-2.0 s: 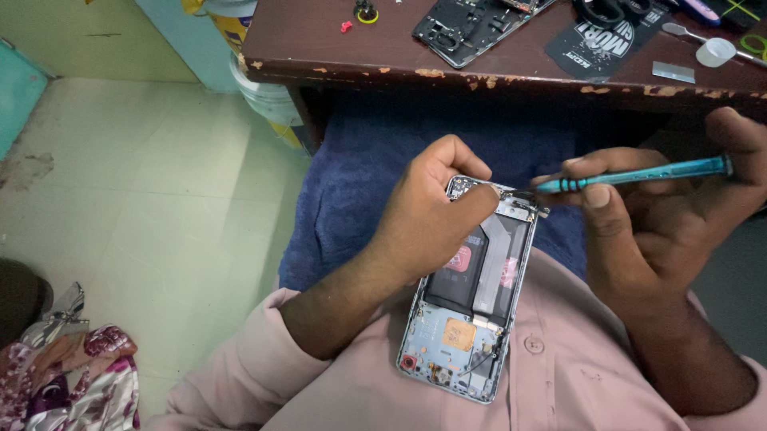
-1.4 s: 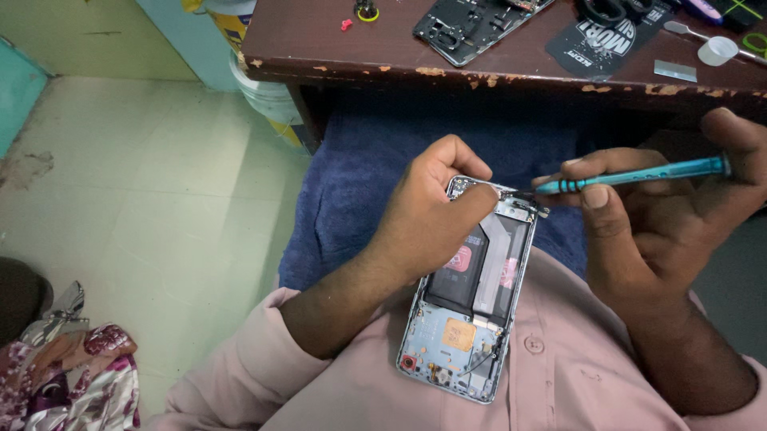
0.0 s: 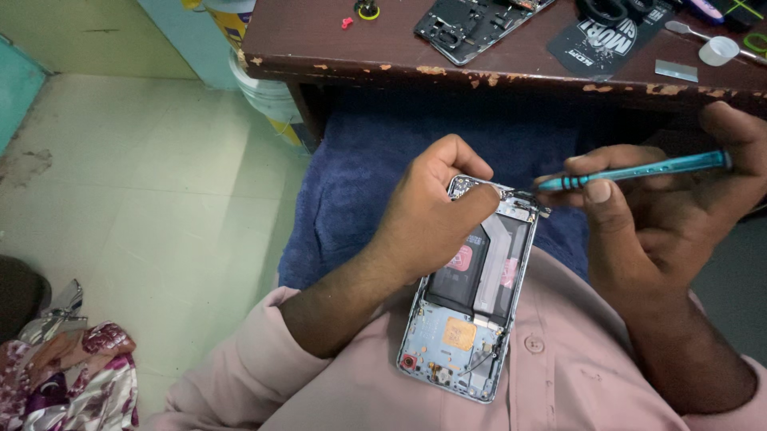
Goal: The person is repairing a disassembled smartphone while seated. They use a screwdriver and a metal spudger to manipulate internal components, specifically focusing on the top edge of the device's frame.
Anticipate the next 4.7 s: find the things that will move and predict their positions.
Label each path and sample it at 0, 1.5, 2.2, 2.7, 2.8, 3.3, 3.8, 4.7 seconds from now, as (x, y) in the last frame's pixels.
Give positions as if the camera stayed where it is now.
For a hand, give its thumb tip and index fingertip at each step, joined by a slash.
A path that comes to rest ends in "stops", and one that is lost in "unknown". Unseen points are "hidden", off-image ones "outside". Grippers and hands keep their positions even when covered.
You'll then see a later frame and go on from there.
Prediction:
opened smartphone frame with black battery: (470, 290) (468, 310) (437, 298) (435, 299) (436, 302) stops
teal precision screwdriver: (626, 174) (611, 190) (607, 208) (595, 213) (594, 217) (596, 221) (580, 222) (608, 206)
left hand: (492, 194)/(487, 179) (472, 180)/(540, 187) (459, 232)/(526, 210) (453, 240)/(522, 194) (453, 244)/(523, 192) (452, 246)/(519, 188) (448, 251)/(519, 193) (456, 249)/(524, 191)
right hand: (596, 185)/(697, 131) (568, 209)/(635, 119) (566, 218)/(640, 147) (571, 234)/(621, 178) (568, 231)/(627, 171) (535, 230)/(627, 183) (550, 233)/(621, 192) (544, 210)/(656, 150)

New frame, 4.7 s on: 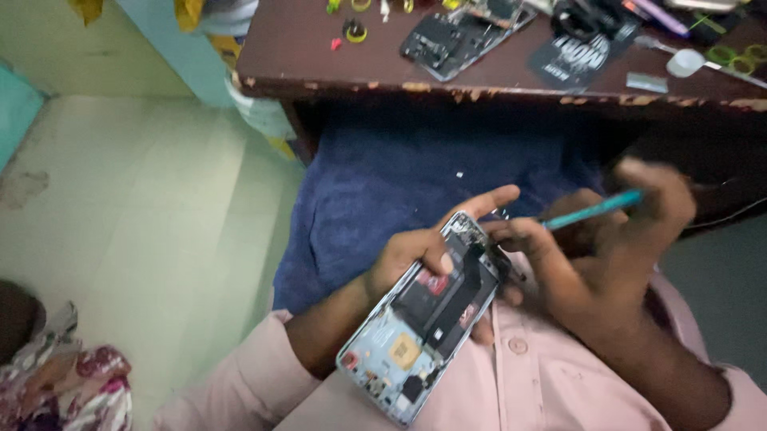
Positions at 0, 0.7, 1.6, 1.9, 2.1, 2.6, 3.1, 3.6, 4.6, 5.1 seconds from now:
opened smartphone frame with black battery: (425, 317) (437, 301) (444, 314) (445, 153) (488, 121) (451, 161) (458, 174) (461, 179) (450, 175) (451, 176)
teal precision screwdriver: (579, 215) (680, 32) (661, 39) stops
left hand: (441, 260)/(506, 202) (454, 248)/(527, 222) (447, 180)/(519, 208) (376, 160)/(471, 178) (464, 228)/(465, 167) (479, 244)/(452, 169) (491, 254)/(465, 182) (494, 254)/(473, 187) (470, 242)/(444, 167) (475, 244)/(448, 166)
right hand: (524, 220)/(620, 162) (658, 60)/(683, 52) (500, 218)/(464, 219) (549, 161)/(524, 156) (561, 196)/(548, 171) (536, 246)/(546, 190) (538, 244)/(554, 200) (539, 236)/(530, 210) (528, 246)/(521, 205) (536, 238)/(525, 208)

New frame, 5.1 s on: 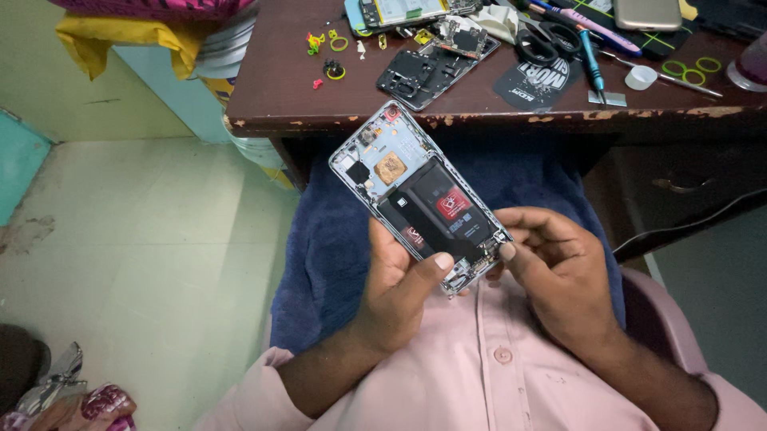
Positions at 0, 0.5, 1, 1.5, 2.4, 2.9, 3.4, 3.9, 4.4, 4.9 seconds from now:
opened smartphone frame with black battery: (421, 198) (421, 198) (422, 198) (426, 201) (422, 198) (422, 200) (420, 198) (412, 193) (424, 290) (431, 302)
left hand: (444, 257)/(417, 189) (446, 263)/(417, 197) (448, 266)/(419, 199) (451, 267)/(422, 200) (446, 259)/(412, 190) (447, 263)/(420, 199) (445, 260)/(415, 190) (443, 254)/(412, 192) (469, 297)/(435, 219) (476, 302)/(460, 252)
right hand: (505, 248)/(493, 221) (503, 247)/(493, 227) (505, 248)/(493, 228) (505, 244)/(498, 235) (512, 242)/(493, 234) (512, 242)/(496, 234) (515, 239)/(495, 235) (514, 241)/(510, 221) (519, 259)/(528, 243) (526, 262)/(529, 245)

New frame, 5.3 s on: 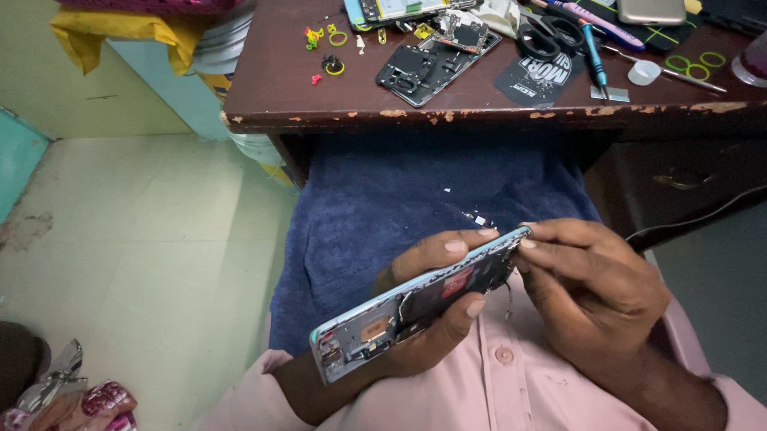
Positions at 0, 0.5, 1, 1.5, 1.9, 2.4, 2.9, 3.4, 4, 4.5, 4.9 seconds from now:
opened smartphone frame with black battery: (425, 299) (426, 300) (426, 300) (426, 301) (426, 302) (425, 300) (425, 296) (430, 285) (422, 280) (425, 280) (420, 274)
left hand: (476, 304)/(456, 250) (476, 304)/(456, 250) (474, 304)/(455, 249) (476, 304)/(456, 251) (475, 304)/(457, 252) (475, 304)/(456, 252) (469, 297)/(455, 242) (473, 290)/(456, 240) (469, 289)/(456, 226) stops
right hand: (522, 261)/(527, 247) (520, 259)/(527, 243) (522, 259)/(527, 243) (523, 261)/(526, 246) (526, 261)/(530, 249) (521, 262)/(524, 247) (518, 257)/(518, 240) (515, 251)/(516, 230) (527, 239)/(512, 228) (521, 240)/(514, 234) (519, 240)/(512, 233)

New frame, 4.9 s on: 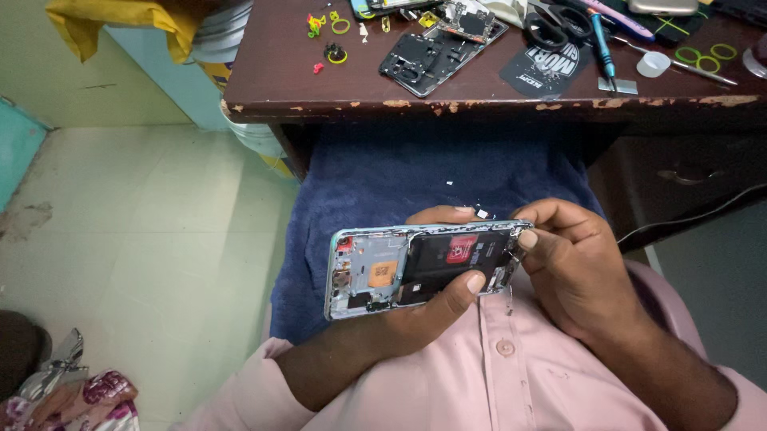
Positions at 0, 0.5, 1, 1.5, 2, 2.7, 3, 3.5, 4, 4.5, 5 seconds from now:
opened smartphone frame with black battery: (425, 267) (430, 261) (422, 251) (413, 247) (423, 250) (428, 259) (429, 260) (442, 260) (450, 269) (443, 259) (449, 261)
left hand: (475, 280)/(469, 217) (477, 279)/(468, 217) (468, 270)/(460, 206) (461, 261)/(444, 201) (469, 269)/(458, 205) (474, 274)/(465, 208) (476, 274)/(466, 210) (482, 279)/(485, 221) (482, 283)/(496, 227) (481, 278)/(486, 218) (486, 281)/(495, 220)
right hand: (527, 235)/(520, 227) (526, 237)/(518, 228) (519, 229)/(507, 223) (500, 260)/(514, 233) (518, 245)/(526, 230) (505, 270)/(508, 234) (505, 252)/(520, 232) (514, 245)/(529, 240) (521, 238)/(530, 226) (511, 244)/(522, 230) (513, 244)/(521, 233)

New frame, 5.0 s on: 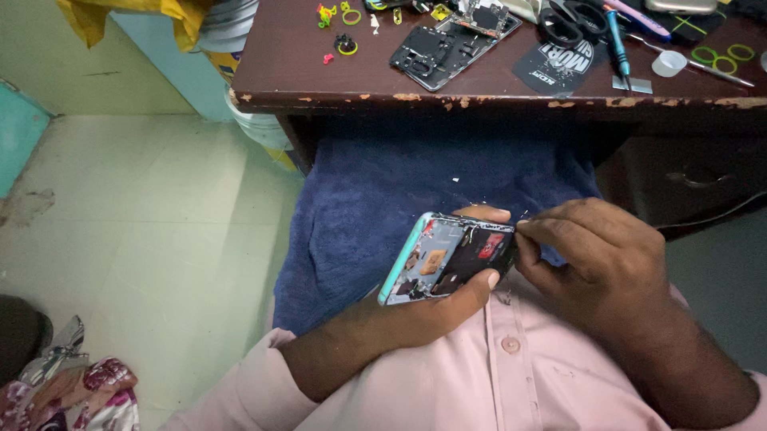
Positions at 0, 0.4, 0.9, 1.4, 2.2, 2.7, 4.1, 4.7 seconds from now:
opened smartphone frame with black battery: (454, 256) (456, 258) (458, 260) (458, 261) (452, 253) (443, 247) (484, 273) (485, 278)
left hand: (492, 276)/(502, 215) (487, 280)/(505, 221) (493, 282)/(508, 222) (493, 283)/(508, 225) (486, 275)/(501, 221) (486, 272)/(491, 215) (504, 200)/(517, 199) (522, 220)/(511, 223)
right hand: (519, 240)/(528, 229) (518, 239)/(526, 223) (516, 237)/(530, 234) (521, 238)/(527, 230) (519, 232)/(514, 225) (524, 226)/(508, 226) (564, 245)/(540, 206) (560, 260)/(546, 206)

